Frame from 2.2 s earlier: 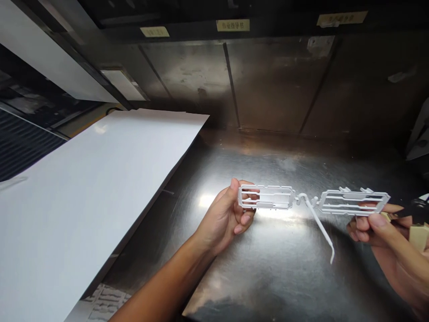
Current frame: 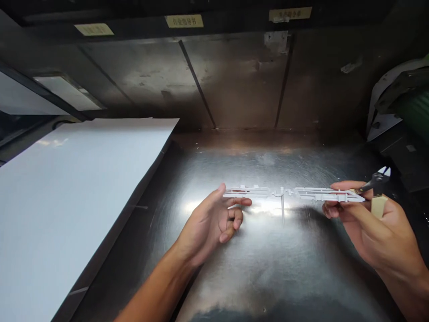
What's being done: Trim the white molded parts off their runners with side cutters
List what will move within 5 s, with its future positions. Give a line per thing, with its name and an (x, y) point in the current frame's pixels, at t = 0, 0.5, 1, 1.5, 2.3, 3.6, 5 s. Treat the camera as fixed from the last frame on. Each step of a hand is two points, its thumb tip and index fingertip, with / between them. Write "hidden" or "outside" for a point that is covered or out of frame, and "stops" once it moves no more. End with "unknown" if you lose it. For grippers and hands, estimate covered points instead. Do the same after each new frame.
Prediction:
side cutters with cream handles: (376, 189) (404, 181) (296, 218) (292, 219) (295, 222) (298, 242) (326, 210)
white molded slotted frame: (247, 192) (260, 224) (257, 217) (258, 219) (261, 221) (235, 270) (233, 265)
white molded slotted frame with runner: (325, 194) (320, 186) (322, 180) (321, 185) (324, 191) (253, 184) (262, 206)
left hand: (233, 185)/(246, 195) (265, 211)/(257, 210) (254, 212)/(256, 204) (256, 214)/(261, 205) (259, 216)/(265, 207) (263, 211)/(260, 210) (254, 204)/(247, 207)
right hand: (339, 191)/(334, 188) (362, 178)/(365, 169) (300, 228)/(292, 233) (294, 227)/(287, 235) (294, 230)/(288, 235) (280, 246)/(282, 234) (324, 216)/(310, 195)

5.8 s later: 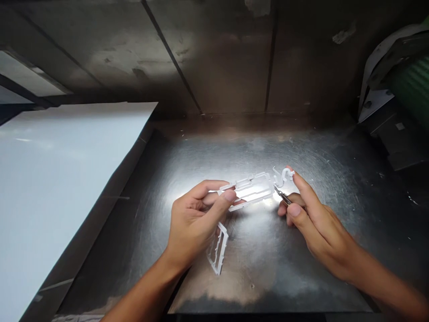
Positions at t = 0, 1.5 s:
right hand: (289, 205)/(285, 169) (289, 204)/(295, 164)

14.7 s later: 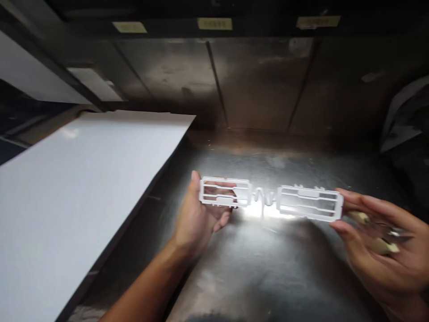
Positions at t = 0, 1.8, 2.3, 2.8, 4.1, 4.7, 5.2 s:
side cutters with cream handles: (382, 233) (373, 225) (377, 206) hidden (294, 224) (295, 228) (330, 210)
white molded slotted frame: (225, 192) (236, 193) (247, 199) (250, 203) (262, 219) (261, 217) (257, 212)
white molded slotted frame with runner: (310, 203) (318, 200) (327, 204) (308, 181) (327, 197) (317, 202) (334, 206)
left hand: (203, 165)/(232, 186) (214, 169)/(237, 186) (227, 174)/(248, 188) (255, 198)/(248, 194) (265, 212)/(262, 207) (265, 211)/(261, 207) (261, 206)/(255, 204)
right hand: (331, 224)/(364, 200) (338, 216)/(348, 195) (351, 198)/(347, 204) unknown

